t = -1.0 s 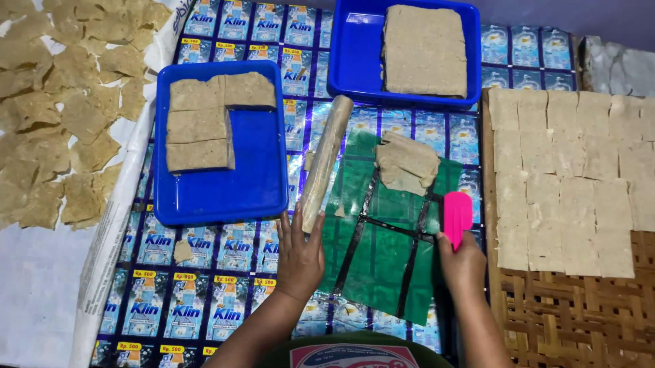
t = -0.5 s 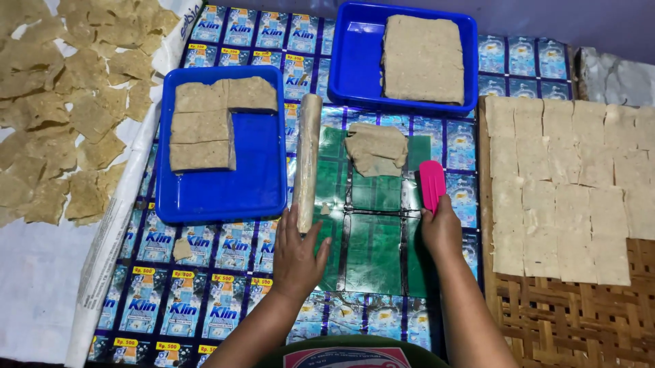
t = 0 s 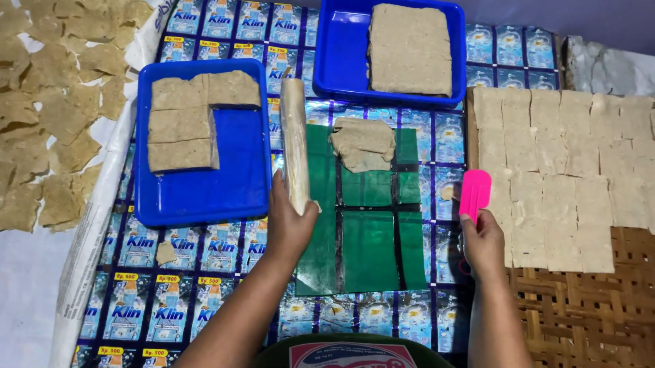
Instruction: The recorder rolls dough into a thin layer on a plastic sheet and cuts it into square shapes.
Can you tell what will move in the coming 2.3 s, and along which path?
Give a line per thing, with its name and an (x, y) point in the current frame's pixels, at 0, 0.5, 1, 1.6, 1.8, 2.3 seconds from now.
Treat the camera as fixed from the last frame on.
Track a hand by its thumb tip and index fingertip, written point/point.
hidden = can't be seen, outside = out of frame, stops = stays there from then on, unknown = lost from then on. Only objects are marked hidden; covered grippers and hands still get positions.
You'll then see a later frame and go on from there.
plastic-wrapped rolling pin: (296, 146) (320, 197) (323, 198) (301, 187) (316, 182) (387, 180)
pink plastic spatula: (474, 199) (462, 181) (377, 148) (412, 227) (433, 249) (438, 262)
left hand: (310, 206)/(279, 170) (328, 257)/(308, 218) (329, 255)/(311, 219) (310, 240)/(283, 203) (314, 241)/(294, 203) (366, 189)/(369, 163)
right hand: (466, 219)/(466, 221) (454, 192)/(462, 189) (386, 163)/(390, 155) (396, 249)/(408, 250) (415, 268)/(447, 262) (423, 196)/(423, 167)

